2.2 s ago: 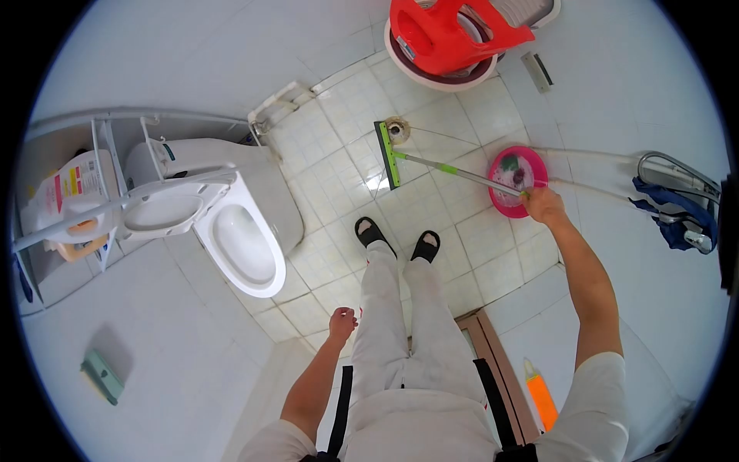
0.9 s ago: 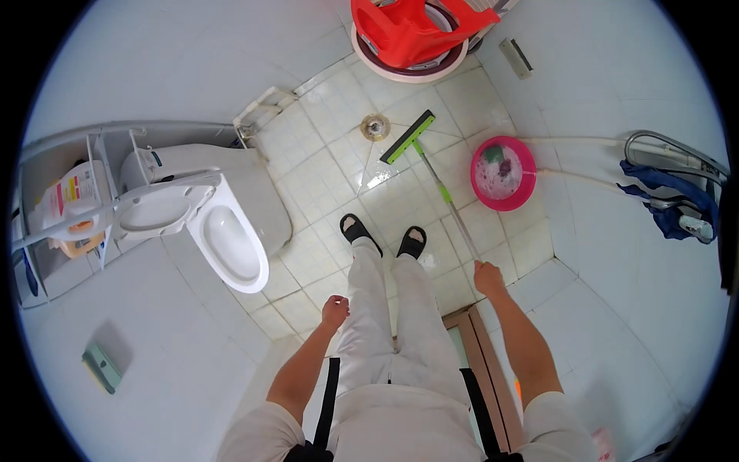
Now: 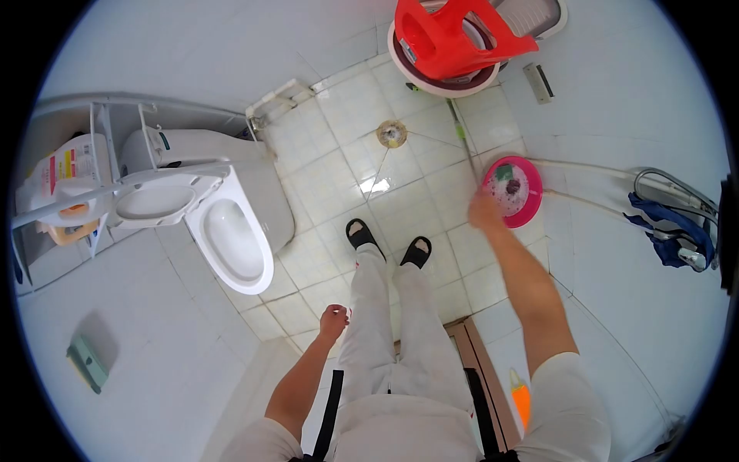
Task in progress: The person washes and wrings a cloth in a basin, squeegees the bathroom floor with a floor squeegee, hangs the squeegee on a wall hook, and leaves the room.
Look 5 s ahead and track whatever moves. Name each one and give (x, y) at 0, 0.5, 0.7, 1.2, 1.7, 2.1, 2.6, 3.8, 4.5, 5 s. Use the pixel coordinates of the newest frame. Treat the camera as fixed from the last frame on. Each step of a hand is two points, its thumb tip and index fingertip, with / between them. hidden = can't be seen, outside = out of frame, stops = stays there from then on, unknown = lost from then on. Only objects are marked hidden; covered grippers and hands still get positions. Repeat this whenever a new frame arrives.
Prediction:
green floor squeegee with metal pole: (461, 132) (407, 114) (395, 127) (369, 191) (372, 189) (439, 171) (384, 223) (363, 217) (450, 340) (553, 410)
left hand: (344, 309)/(343, 309) (321, 310)/(322, 311) (312, 308)/(313, 309) (317, 309)/(319, 309) (330, 321)/(330, 322) (356, 318)/(355, 317) (346, 341)/(346, 342) (294, 367)/(295, 366) (260, 357)/(261, 355) (345, 356)/(342, 351)
right hand: (479, 202)/(483, 195) (451, 188)/(455, 177) (428, 197)/(432, 188) (430, 289)/(442, 283) (439, 226)/(446, 227) (515, 210)/(522, 214) (453, 242)/(460, 243) (378, 277)/(384, 272) (459, 402)/(467, 397) (578, 443)/(581, 437)

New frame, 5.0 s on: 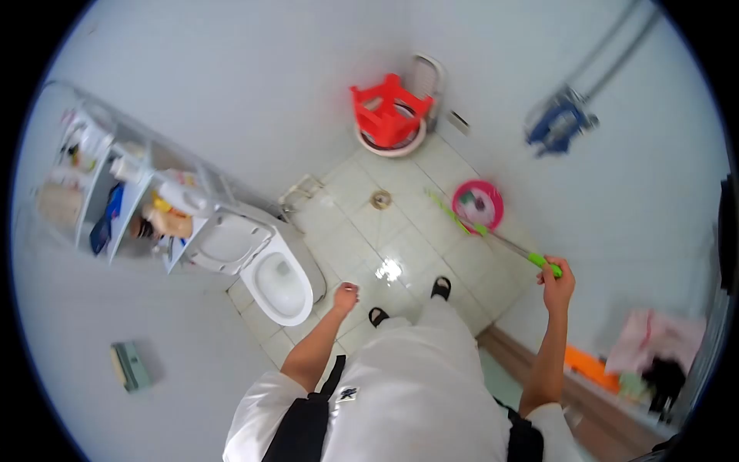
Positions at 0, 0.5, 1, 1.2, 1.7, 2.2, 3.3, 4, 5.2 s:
green floor squeegee with metal pole: (482, 230) (363, 140) (173, 99) (165, 90) (173, 90) (170, 92) (168, 93) (172, 80) (252, 107)
left hand: (356, 287)/(355, 288) (375, 156)/(364, 144) (100, 54)/(110, 55) (95, 42)/(105, 44) (102, 39)/(111, 41) (102, 38)/(110, 40) (106, 39)/(107, 49) (108, 38)/(112, 43) (365, 131)/(360, 141)
right hand: (547, 265)/(547, 260) (344, 141)/(339, 114) (278, 146)/(277, 131) (285, 140)/(284, 128) (299, 145)/(299, 137) (308, 152)/(308, 144) (326, 173)/(327, 163) (327, 167)/(329, 158) (506, 257)/(496, 268)

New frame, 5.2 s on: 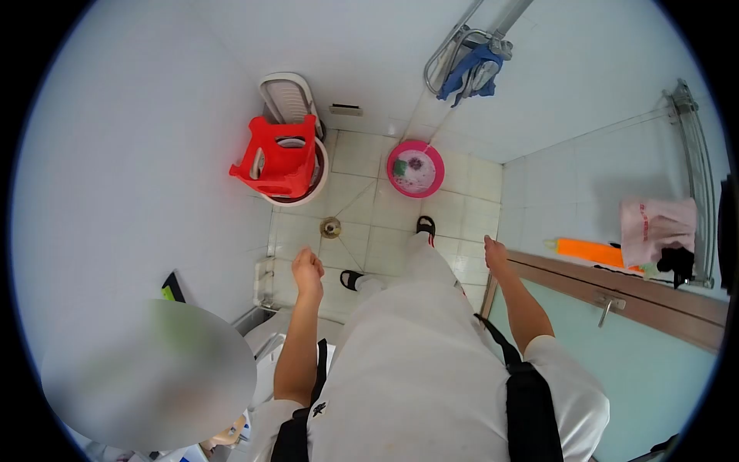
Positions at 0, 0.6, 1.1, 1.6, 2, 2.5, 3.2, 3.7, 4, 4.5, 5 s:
blue cloth: (471, 73) (471, 73) (471, 73) (471, 73) (471, 73) (471, 73) (471, 73) (471, 73) (484, 67) (471, 134) (420, 174)
left hand: (306, 246)/(311, 260) (446, 115)/(443, 115) (449, 111)/(437, 111) (441, 111)/(441, 114) (440, 111)/(443, 112) (443, 107)/(440, 106) (447, 111)/(446, 109) (412, 136)/(404, 136) (377, 201)/(378, 204) (352, 294)/(351, 295) (338, 258)/(338, 258)
right hand: (486, 237)/(483, 250) (451, 109)/(441, 111) (443, 107)/(434, 111) (437, 107)/(431, 114) (433, 106)/(431, 113) (448, 105)/(440, 108) (442, 110)/(443, 115) (497, 77)/(491, 64) (505, 74)/(506, 65) (489, 123)/(488, 122) (478, 110)/(478, 109)

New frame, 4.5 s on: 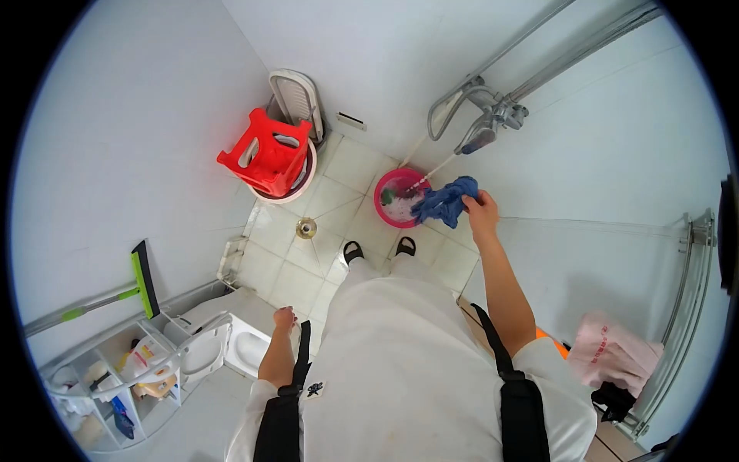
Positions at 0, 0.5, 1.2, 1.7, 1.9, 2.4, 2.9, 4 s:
blue cloth: (446, 201) (408, 202) (408, 202) (408, 202) (408, 202) (408, 202) (408, 202) hidden
brown-framed frosted glass door: (606, 445) (606, 445) (606, 445) (561, 426) (565, 431) (551, 452) outside outside
left hand: (292, 307)/(292, 308) (286, 274)/(287, 272) (280, 289)/(282, 288) (332, 263)/(333, 265) (361, 251)/(360, 251) (369, 210)/(368, 211) (410, 226)/(408, 224) (520, 406)/(524, 401)
right hand: (466, 197)/(467, 195) (462, 177)/(465, 175) (446, 219)/(453, 214) (532, 401)/(539, 415) (533, 397)/(528, 408) (534, 397)/(528, 400) (442, 428)/(450, 431) (466, 447)/(464, 442)

